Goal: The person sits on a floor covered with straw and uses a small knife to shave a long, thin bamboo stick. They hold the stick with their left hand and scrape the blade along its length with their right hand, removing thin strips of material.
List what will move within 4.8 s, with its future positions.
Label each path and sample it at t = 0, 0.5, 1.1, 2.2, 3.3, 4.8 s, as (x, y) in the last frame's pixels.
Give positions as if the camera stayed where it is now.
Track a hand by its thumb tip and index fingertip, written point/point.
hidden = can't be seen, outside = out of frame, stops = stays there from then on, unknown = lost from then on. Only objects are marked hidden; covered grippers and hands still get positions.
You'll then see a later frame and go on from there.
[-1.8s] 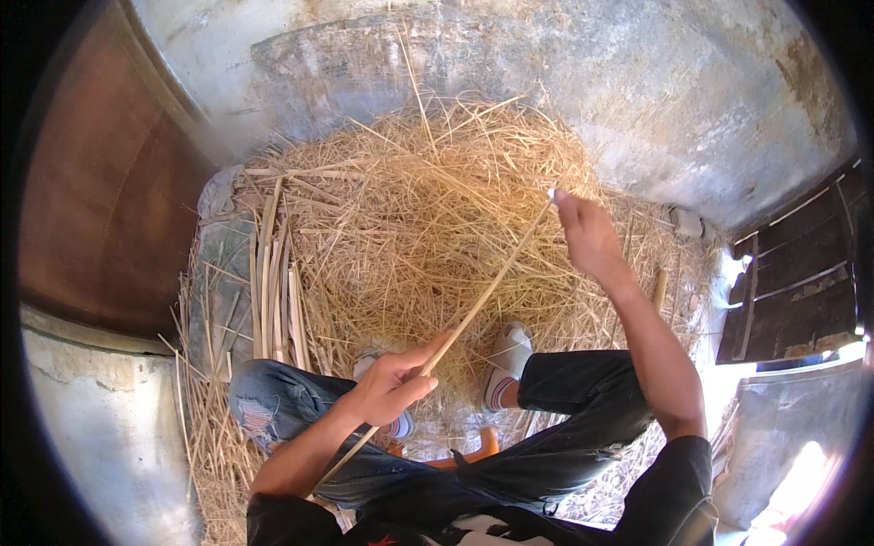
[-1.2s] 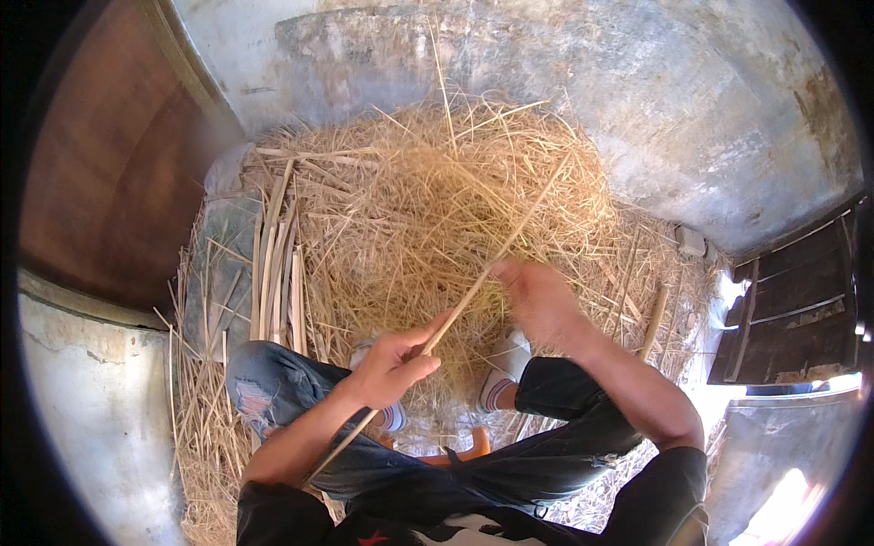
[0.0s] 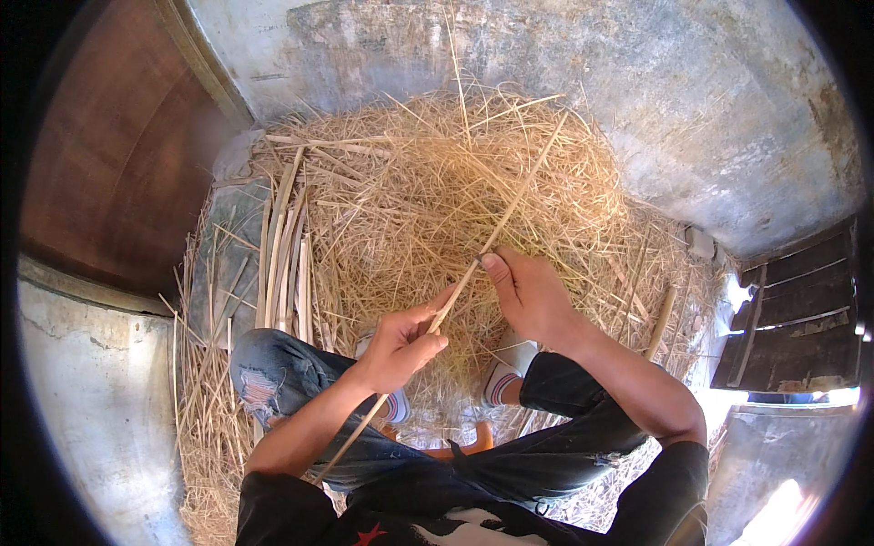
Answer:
long thin bamboo stick: (452, 299) (455, 303) (448, 292) (442, 290) (453, 321) (477, 308)
blue utility knife: (489, 255) (469, 314) (560, 245) (452, 325) (511, 252) (561, 242)
left hand: (442, 341)/(454, 292) (448, 341)/(457, 296) (427, 332)/(460, 305) (428, 336)/(446, 295) (441, 359)/(458, 320) (445, 368)/(453, 317)
right hand: (485, 264)/(493, 274) (445, 328)/(465, 328) (536, 222)/(534, 229) (437, 331)/(462, 317) (504, 254)/(517, 267) (515, 270)/(532, 257)

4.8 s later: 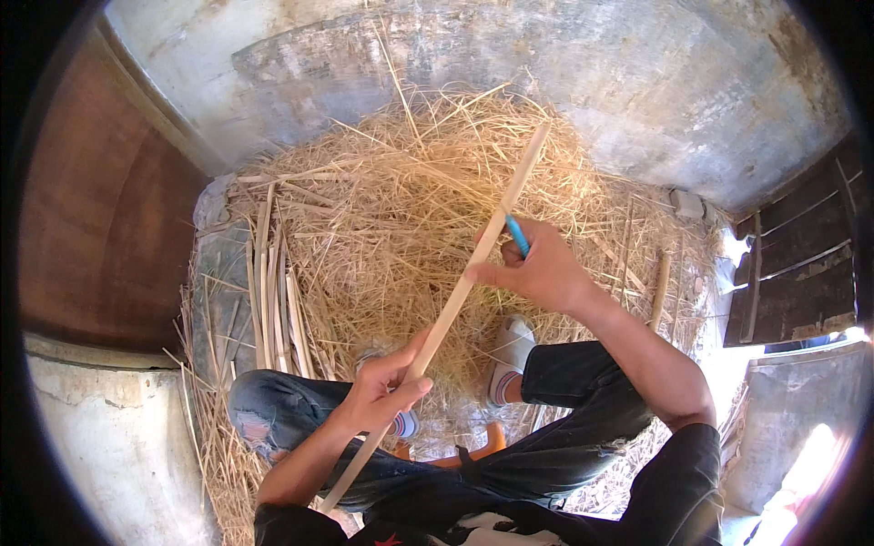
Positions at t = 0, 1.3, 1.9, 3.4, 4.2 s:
long thin bamboo stick: (445, 319) (447, 364) (412, 355) (401, 356) (411, 358)
blue utility knife: (519, 238) (556, 227) (485, 295) (456, 285) (530, 214)
left hand: (425, 382)/(427, 331) (428, 386)/(471, 380) (423, 361)/(429, 326) (418, 340)/(414, 315) (421, 367)/(429, 325)
right hand: (474, 275)/(494, 258) (532, 186)/(511, 208) (479, 309)/(486, 301) (448, 286)/(455, 290) (486, 193)/(492, 212)

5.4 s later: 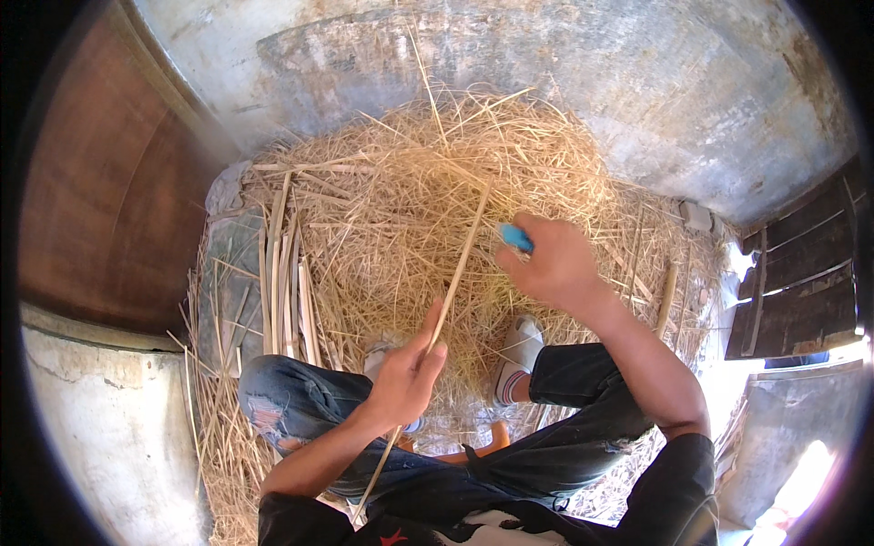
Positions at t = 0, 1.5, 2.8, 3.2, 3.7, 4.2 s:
long thin bamboo stick: (427, 355) (427, 347) (422, 348) (420, 340) (420, 339) (438, 347)
blue utility knife: (519, 239) (490, 262) (521, 240) (481, 295) (497, 237) (524, 212)
left hand: (443, 351)/(431, 306) (442, 341)/(428, 297) (439, 339)/(439, 306) (447, 342)/(447, 352) (424, 328)/(439, 318) (451, 350)/(449, 320)
right hand: (504, 248)/(521, 250) (475, 263)/(480, 261) (482, 262)/(509, 247) (475, 318)/(468, 297) (500, 238)/(503, 242) (514, 213)/(536, 235)

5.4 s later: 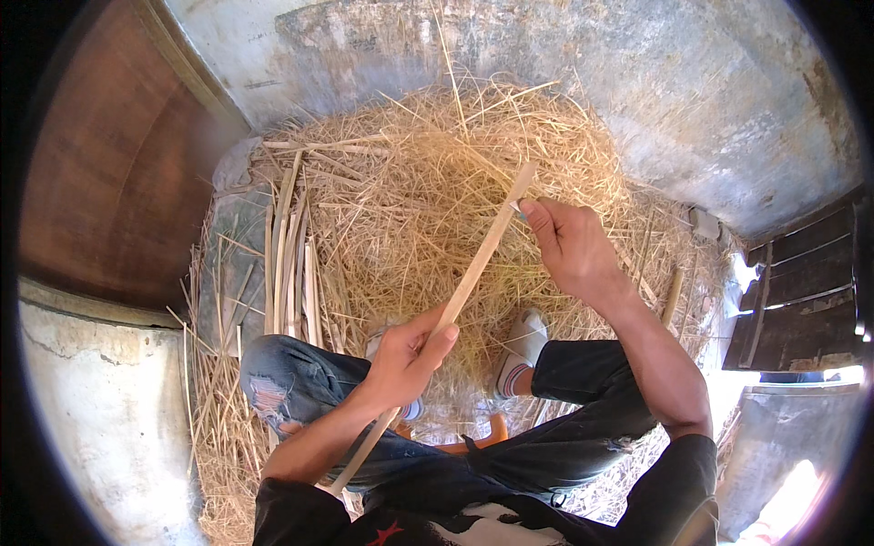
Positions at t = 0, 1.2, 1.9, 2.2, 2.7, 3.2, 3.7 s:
long thin bamboo stick: (440, 332) (429, 319) (475, 290) (477, 298) (465, 294) (452, 289) (456, 288)
blue utility knife: (527, 209) (454, 300) (545, 216) (580, 182) (526, 235) (480, 283) hidden
left hand: (452, 333)/(459, 303) (442, 324)/(451, 300) (462, 356)/(459, 300) (462, 351)/(460, 299) (455, 343)/(455, 292) (448, 334)/(445, 284) (449, 332)/(449, 285)
right hand: (520, 216)/(532, 237) (449, 308)/(469, 314) (537, 197)/(557, 241) (578, 183)/(581, 202) (524, 241)/(533, 253) (481, 291)/(495, 296) (465, 289)/(493, 317)

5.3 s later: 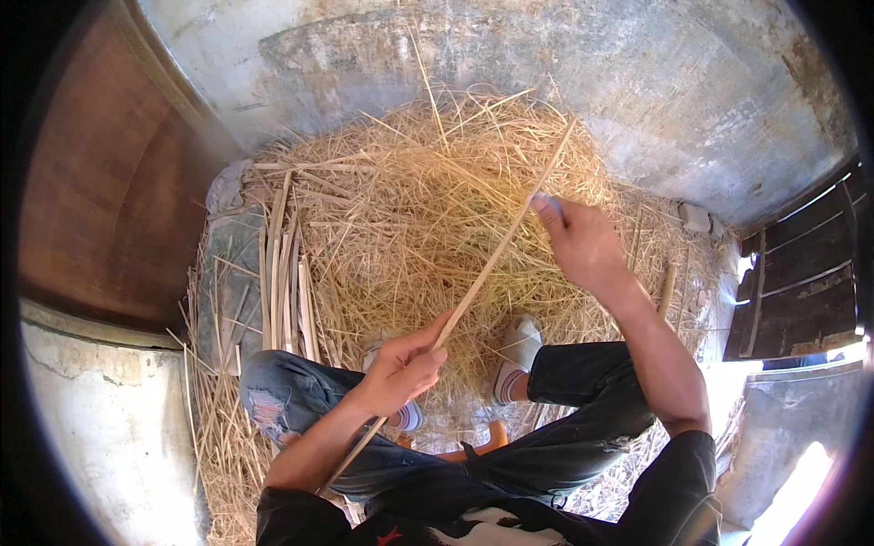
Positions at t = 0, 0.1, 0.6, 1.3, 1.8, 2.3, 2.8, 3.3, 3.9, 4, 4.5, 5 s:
long thin bamboo stick: (459, 313) (448, 308) (444, 297) (440, 289) (441, 290) (451, 298) (435, 295) (437, 294) (442, 290) (445, 295) (439, 281) (100, 309)
blue utility knife: (550, 206) (502, 254) (480, 270) (455, 299) (489, 259) (521, 222) (462, 300) (460, 302) (501, 253) (498, 255) (483, 260) (466, 300)
left hand: (440, 356)/(452, 313) (436, 352)/(446, 309) (429, 346)/(438, 302) (428, 338)/(435, 295) (431, 342)/(436, 296) (447, 347)/(437, 298) (436, 341)/(421, 291) (434, 340)/(423, 291) (435, 339)/(434, 292) (436, 342)/(440, 297) (414, 330)/(429, 291) unknown
right hand: (531, 206)/(549, 235) (487, 254)/(510, 269) (465, 270)/(491, 281) (442, 305)/(464, 305) (449, 312)/(480, 342) (508, 224)/(520, 235) (449, 310)/(460, 300) (445, 313)/(463, 311) (461, 261)/(470, 261) (458, 261)/(473, 270) (442, 288)/(466, 270) (432, 327)/(440, 320)

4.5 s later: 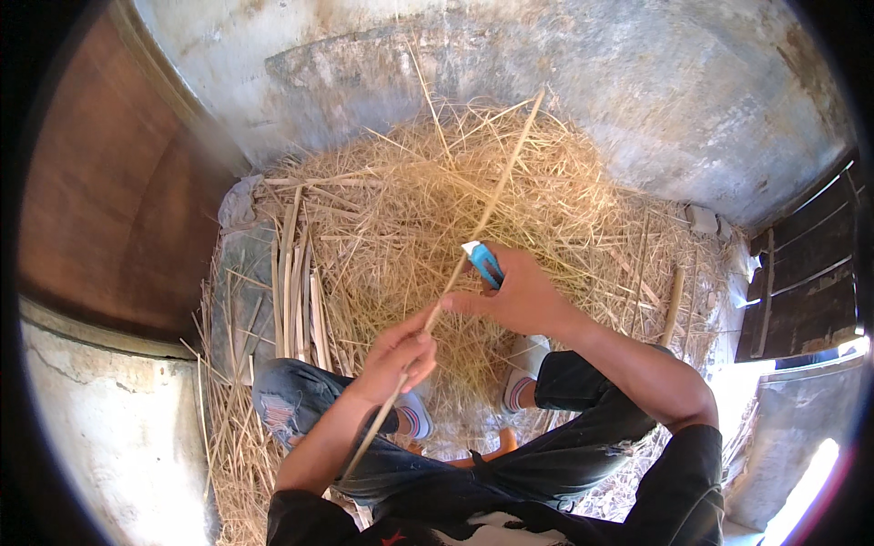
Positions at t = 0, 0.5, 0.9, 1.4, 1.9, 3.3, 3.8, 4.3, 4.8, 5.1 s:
long thin bamboo stick: (447, 289) (123, 311) (412, 296) (490, 309) (426, 265) (472, 296) (534, 358) (424, 276) (429, 286) (493, 306)
blue utility knife: (488, 269) (471, 306) (509, 281) (551, 241) (498, 255) (548, 165) (655, 189) (495, 251) (461, 261) (556, 182)
right hand: (448, 295)/(472, 279) (438, 332)/(447, 326) (487, 236)/(480, 251) (528, 209)/(539, 226) (494, 280)/(508, 272) (558, 172)/(565, 176) (655, 197)/(659, 200) (501, 252)/(516, 250) (486, 239)/(497, 242) (567, 191)/(569, 201)

